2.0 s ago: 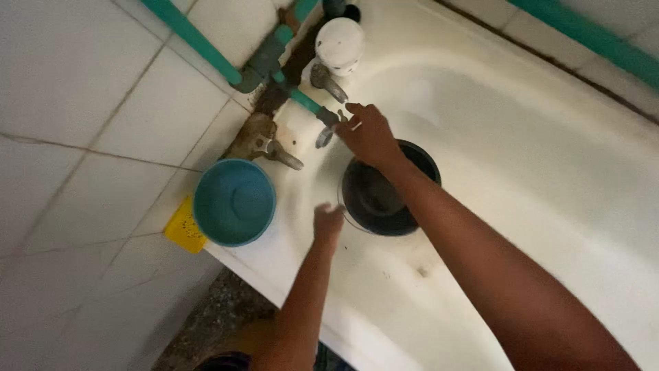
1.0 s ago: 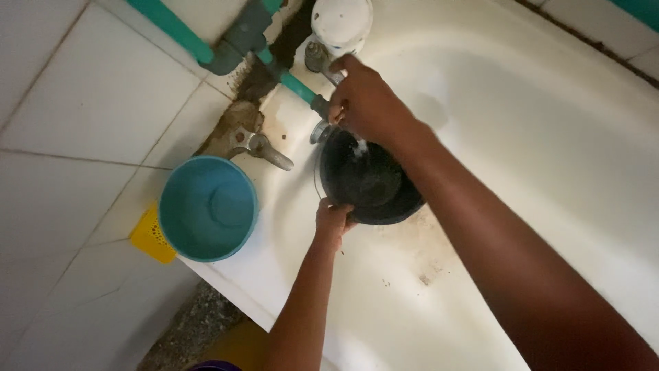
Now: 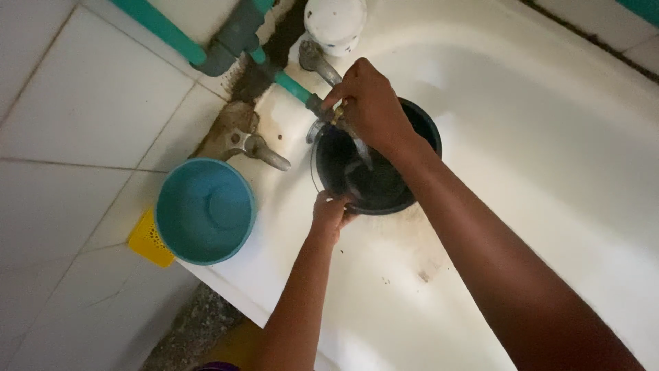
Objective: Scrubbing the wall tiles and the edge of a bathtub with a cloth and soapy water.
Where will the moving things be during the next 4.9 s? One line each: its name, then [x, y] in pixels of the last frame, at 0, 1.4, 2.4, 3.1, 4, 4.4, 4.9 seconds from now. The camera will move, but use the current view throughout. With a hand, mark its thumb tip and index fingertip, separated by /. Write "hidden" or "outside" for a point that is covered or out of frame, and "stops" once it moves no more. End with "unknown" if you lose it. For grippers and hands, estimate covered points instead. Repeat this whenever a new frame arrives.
black bucket with wire handle: [378, 158] [374, 161] outside [508, 320] [396, 227] [389, 198] [384, 190]
brass tap handle: [339, 112] hidden [325, 125] [325, 125] [325, 125] [325, 125] [333, 128]
left hand: [352, 196]/[342, 193] [345, 200]/[334, 195] [499, 314]/[480, 302] [455, 299]/[431, 288] [373, 263]/[359, 254] [366, 231]/[347, 219] [363, 211]/[337, 215]
right hand: [349, 97]/[328, 104] [313, 102]/[328, 120] [554, 304]/[564, 304] [511, 267]/[511, 260] [454, 206]/[464, 199] [335, 130]/[333, 99] [322, 121]/[322, 118]

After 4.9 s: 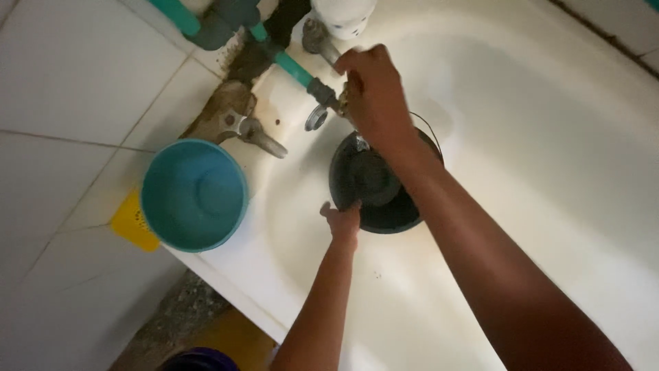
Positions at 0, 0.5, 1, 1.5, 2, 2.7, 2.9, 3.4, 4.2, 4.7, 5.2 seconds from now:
black bucket with wire handle: [384, 181] [420, 220] stops
white detergent container: [344, 14] [344, 14] [406, 17] [448, 355] outside outside outside outside outside outside [358, 299]
round white lid: [344, 5] [344, 5] [406, 9] [455, 359] outside outside outside outside outside [454, 330] [378, 251]
brass tap handle: [344, 99] [346, 104] [332, 266] [332, 266] [332, 266] [332, 266] [332, 266] [332, 266] [332, 266] [332, 266] [388, 121]
left hand: [361, 202]/[331, 204] [349, 159]/[343, 150] [361, 178]/[357, 172] [401, 278]/[430, 271] outside outside outside outside outside [347, 282]/[403, 262] [311, 249]/[359, 230]
right hand: [330, 93]/[331, 90] [353, 93]/[356, 92] [414, 31]/[407, 41] [481, 333]/[466, 330] outside outside outside outside outside [481, 276]/[467, 260] [387, 131]/[399, 107]

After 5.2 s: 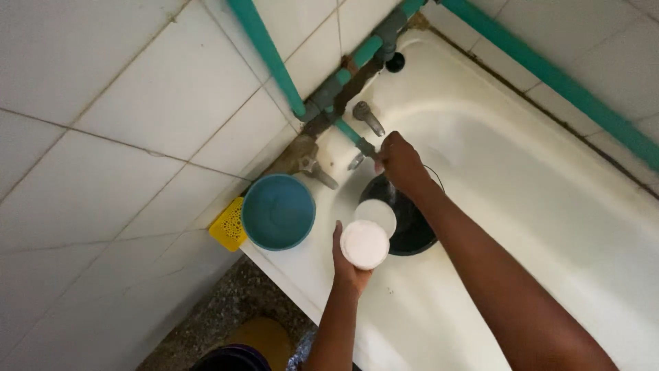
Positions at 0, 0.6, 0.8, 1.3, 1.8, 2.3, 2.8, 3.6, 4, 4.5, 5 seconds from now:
white detergent container: [364, 245] [357, 248] [358, 246] [361, 243] [389, 301] [419, 340] [390, 322] [359, 315] [362, 310] [380, 308] [372, 303]
round white lid: [376, 216] [369, 219] [369, 217] [372, 215] [399, 268] [435, 307] [412, 288] [377, 277] [378, 272] [402, 266] [388, 265]
small white scoop: hidden hidden hidden hidden hidden hidden [451, 291] [466, 231] [474, 235] [395, 330] [434, 283]
brass tap handle: [380, 156] [378, 148] [379, 147] [380, 150] [374, 178] stops
left hand: [334, 226]/[361, 220] [325, 227]/[353, 221] [326, 228]/[356, 221] [328, 225]/[357, 219] [358, 270]/[375, 266] [401, 303]/[412, 298] [355, 294]/[393, 283] [316, 297]/[352, 280] [319, 289]/[356, 274] [344, 284]/[377, 267] [326, 286]/[361, 268]
right hand: [378, 163]/[385, 151] [376, 154]/[380, 148] [376, 149]/[381, 149] [378, 153]/[379, 152] [405, 324]/[395, 307] [439, 369]/[427, 352] [453, 302]/[449, 285] [497, 217]/[470, 198] [475, 239]/[464, 220] [402, 342]/[400, 330] [434, 289]/[425, 269]

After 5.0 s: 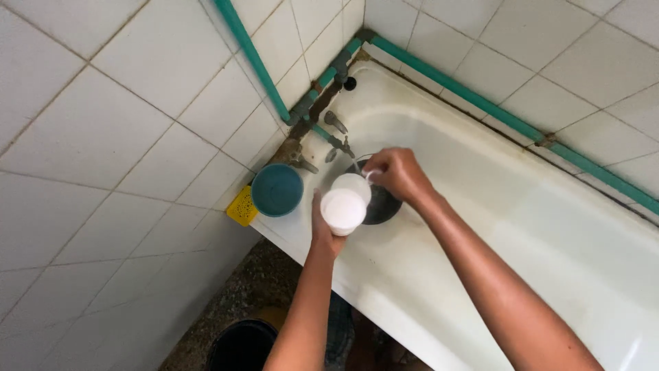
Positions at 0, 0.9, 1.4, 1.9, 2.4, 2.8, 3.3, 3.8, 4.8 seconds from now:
white detergent container: [343, 211] [347, 214] [361, 210] [381, 210] [381, 228] [383, 229] [391, 229] [390, 231] [330, 196]
round white lid: [352, 187] [356, 189] [409, 179] [388, 208] [383, 225] [385, 226] [393, 228] [390, 229] [330, 195]
small white scoop: [371, 175] [396, 175] [432, 186] [422, 208] [406, 208] [395, 208] [408, 205] [419, 204] [349, 177]
left hand: [314, 195]/[337, 194] [316, 196]/[335, 196] [332, 192]/[356, 193] [376, 197]/[381, 199] [367, 208]/[375, 227] [379, 214]/[383, 222] [388, 213]/[391, 233] [390, 225]/[382, 222] [329, 190]/[327, 195]
right hand: [371, 178]/[366, 168] [393, 177]/[398, 173] [426, 185]/[427, 181] [404, 204]/[411, 202] [393, 211]/[397, 236] [396, 209]/[399, 233] [409, 206]/[401, 222] [420, 203]/[410, 213] [355, 172]/[353, 171]

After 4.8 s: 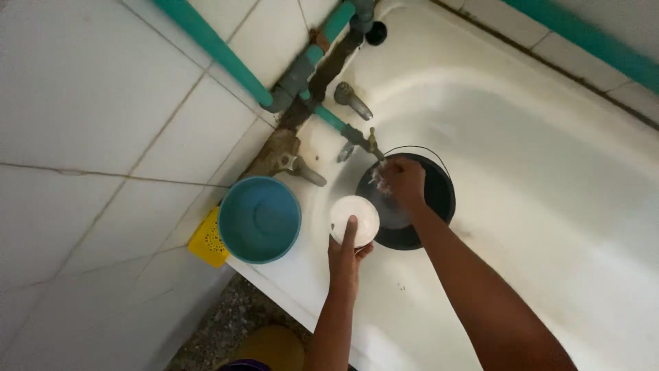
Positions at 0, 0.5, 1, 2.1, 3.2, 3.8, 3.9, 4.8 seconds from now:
white detergent container: [353, 223] [346, 220] [359, 220] [414, 337] outside hidden outside outside
round white lid: [353, 221] [346, 218] [359, 218] [415, 335] outside hidden outside outside
left hand: [352, 219]/[347, 215] [345, 218]/[340, 216] [357, 214]/[352, 210] [372, 280]/[372, 273] outside outside outside outside
right hand: [389, 171]/[386, 168] [380, 164]/[385, 166] [388, 186]/[386, 188] [420, 259]/[419, 252] outside outside outside outside

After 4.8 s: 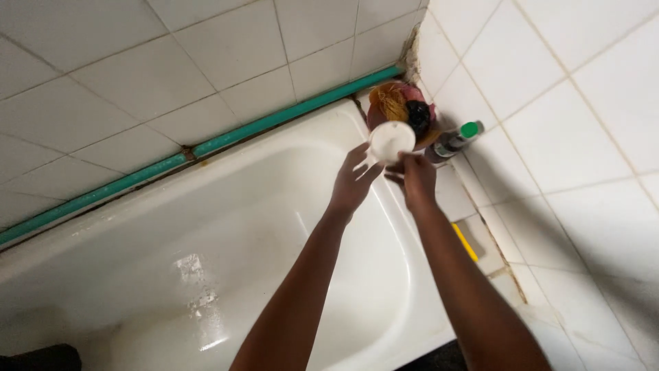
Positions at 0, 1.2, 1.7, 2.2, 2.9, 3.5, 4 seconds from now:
white detergent container: [391, 146] [304, 250] hidden hidden hidden hidden hidden
round white lid: [392, 142] [302, 248] hidden hidden hidden hidden hidden
left hand: [380, 163]/[362, 145] outside outside outside outside outside outside
right hand: [403, 154]/[399, 155] outside outside outside outside outside outside

